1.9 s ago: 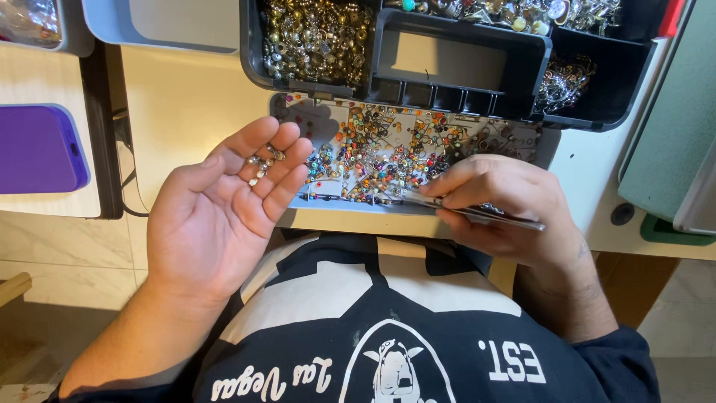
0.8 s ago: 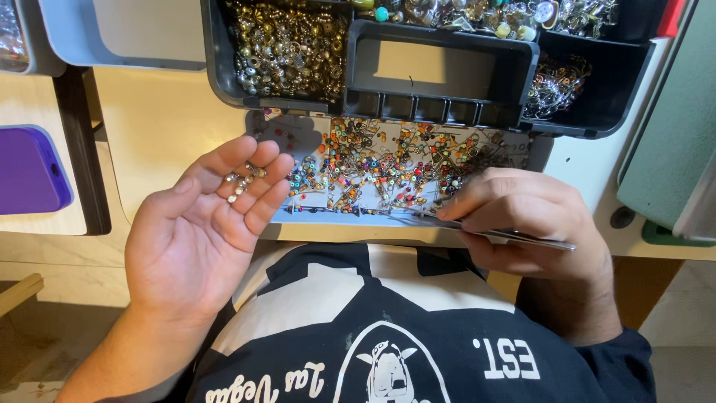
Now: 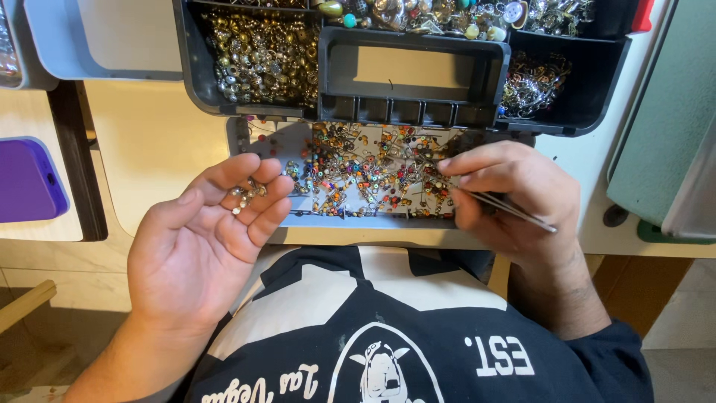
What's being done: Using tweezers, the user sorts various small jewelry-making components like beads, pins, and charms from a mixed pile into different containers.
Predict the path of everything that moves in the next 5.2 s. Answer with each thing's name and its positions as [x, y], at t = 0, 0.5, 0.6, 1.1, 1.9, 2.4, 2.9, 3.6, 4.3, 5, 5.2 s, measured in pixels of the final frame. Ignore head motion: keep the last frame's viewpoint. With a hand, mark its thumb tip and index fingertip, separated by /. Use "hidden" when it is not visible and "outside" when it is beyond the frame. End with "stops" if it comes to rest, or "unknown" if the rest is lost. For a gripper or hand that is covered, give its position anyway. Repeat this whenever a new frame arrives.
metal tweezers: [492, 203] [501, 215] [503, 215] [512, 202] [535, 210] [532, 210] [532, 236] [546, 235] [533, 232] [561, 228] [542, 227]
handful of small metal beads: [247, 195] [276, 184] [280, 181] [287, 172] [336, 172] [328, 159] stops
left hand: [196, 195]/[250, 164] [234, 181]/[287, 153] [239, 176]/[289, 149] [247, 169]/[296, 140] [302, 154]/[360, 140] [292, 145]/[344, 126] stops
right hand: [453, 187]/[464, 191] [465, 196]/[470, 202] [466, 197]/[473, 206] [506, 198]/[515, 191] [494, 196]/[503, 192] [501, 204]/[513, 196] [499, 224]/[497, 223] [514, 234]/[517, 231] [505, 229]/[509, 224] [513, 217]/[532, 211] [503, 212]/[516, 209]

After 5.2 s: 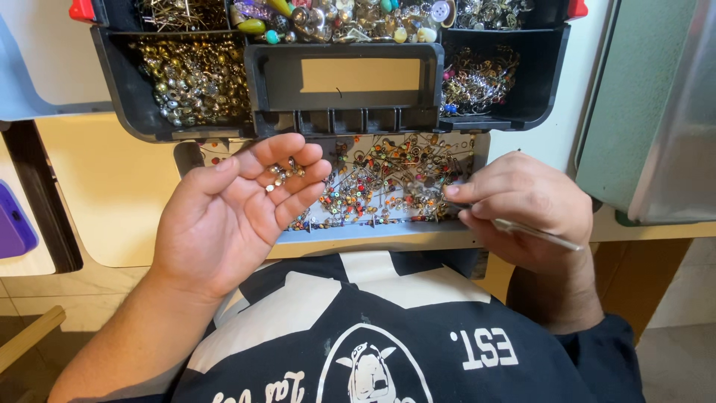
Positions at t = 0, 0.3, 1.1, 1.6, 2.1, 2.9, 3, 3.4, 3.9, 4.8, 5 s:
metal tweezers: [503, 224] [508, 207] [497, 213] [500, 210] [517, 197] [535, 215] [533, 216] [576, 220] [566, 255] [527, 234] [534, 238]
handful of small metal beads: [284, 175] [285, 175] [283, 173] [283, 173] [282, 174] [282, 175] [283, 175] [334, 202] [349, 196] [338, 186] [338, 186]
left hand: [236, 165]/[296, 142] [238, 165]/[298, 143] [235, 165]/[295, 143] [234, 165]/[294, 143] [233, 164]/[293, 142] [233, 164]/[291, 143] [233, 165]/[292, 143] [307, 186]/[359, 173] [321, 184]/[374, 161] [313, 181]/[358, 151] [311, 178]/[359, 152]
right hand: [465, 211]/[476, 207] [474, 194]/[488, 193] [469, 203]/[477, 205] [470, 199]/[477, 196] [492, 184]/[500, 183] [529, 220]/[504, 191] [529, 221]/[504, 192] [613, 227]/[594, 207] [562, 258]/[538, 228] [527, 237]/[511, 217] [534, 236]/[517, 216]

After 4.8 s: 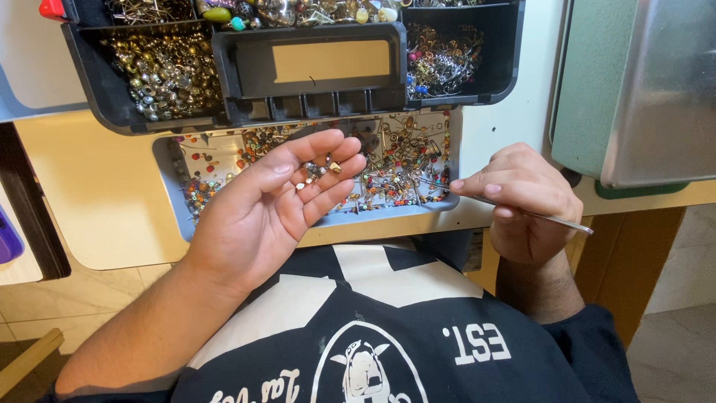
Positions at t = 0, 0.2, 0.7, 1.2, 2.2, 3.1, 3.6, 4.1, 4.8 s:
metal tweezers: [503, 206] [510, 209] [516, 213] [495, 211] [508, 192] [462, 238] [524, 209] [488, 217] [485, 216]
handful of small metal beads: [318, 172] [318, 172] [318, 172] [318, 171] [329, 179] [332, 184] [324, 173] stops
left hand: [292, 168]/[335, 138] [289, 165]/[337, 139] [288, 162]/[336, 138] [286, 162]/[336, 138] [301, 164]/[357, 149] [307, 171]/[362, 155] [294, 159]/[351, 139] [287, 159]/[346, 138] [286, 159]/[345, 139]
right hand: [503, 208]/[488, 190] [509, 207]/[493, 189] [510, 212]/[490, 192] [484, 209]/[473, 192] [536, 192]/[522, 171] [447, 242]/[434, 219] [510, 211]/[506, 188] [479, 216]/[466, 198] [467, 210]/[458, 197]

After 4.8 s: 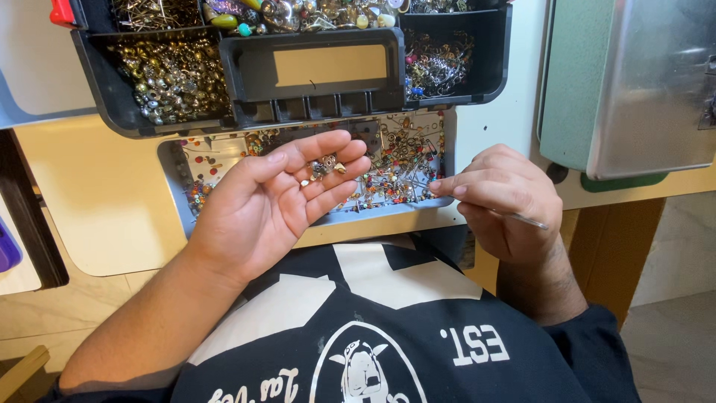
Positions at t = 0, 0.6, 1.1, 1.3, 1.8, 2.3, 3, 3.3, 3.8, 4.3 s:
metal tweezers: [481, 207] [484, 197] [466, 219] [477, 214] [458, 226] [457, 213] [476, 168] [486, 164] [476, 176] [480, 189]
left hand: [289, 158]/[344, 137] [292, 158]/[347, 139] [293, 157]/[348, 139] [294, 158]/[349, 139] [295, 157]/[350, 140] [304, 160]/[357, 144] [294, 159]/[349, 141] stops
right hand: [464, 202]/[455, 190] [476, 194]/[466, 184] [449, 214]/[444, 203] [461, 210]/[453, 198] [444, 223]/[435, 209] [443, 212]/[435, 190] [469, 160]/[463, 149] [482, 160]/[477, 146] [467, 177]/[487, 173] [462, 183]/[475, 181]

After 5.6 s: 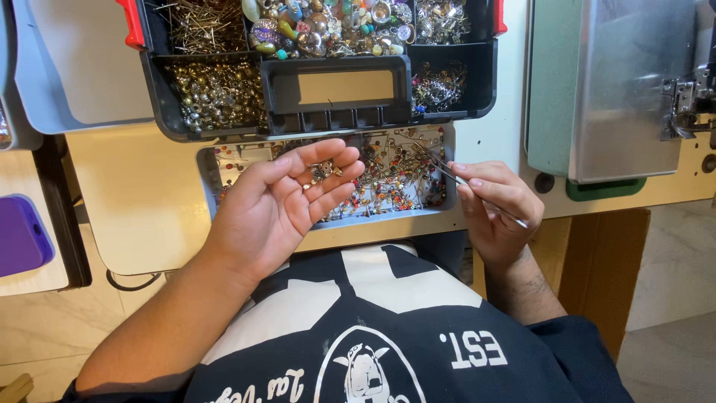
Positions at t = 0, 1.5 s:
metal tweezers: [470, 187] [469, 218]
handful of small metal beads: [322, 174] [354, 176]
left hand: [295, 161]/[339, 144] [330, 162]/[374, 150]
right hand: [461, 188]/[469, 183] [436, 218]/[444, 202]

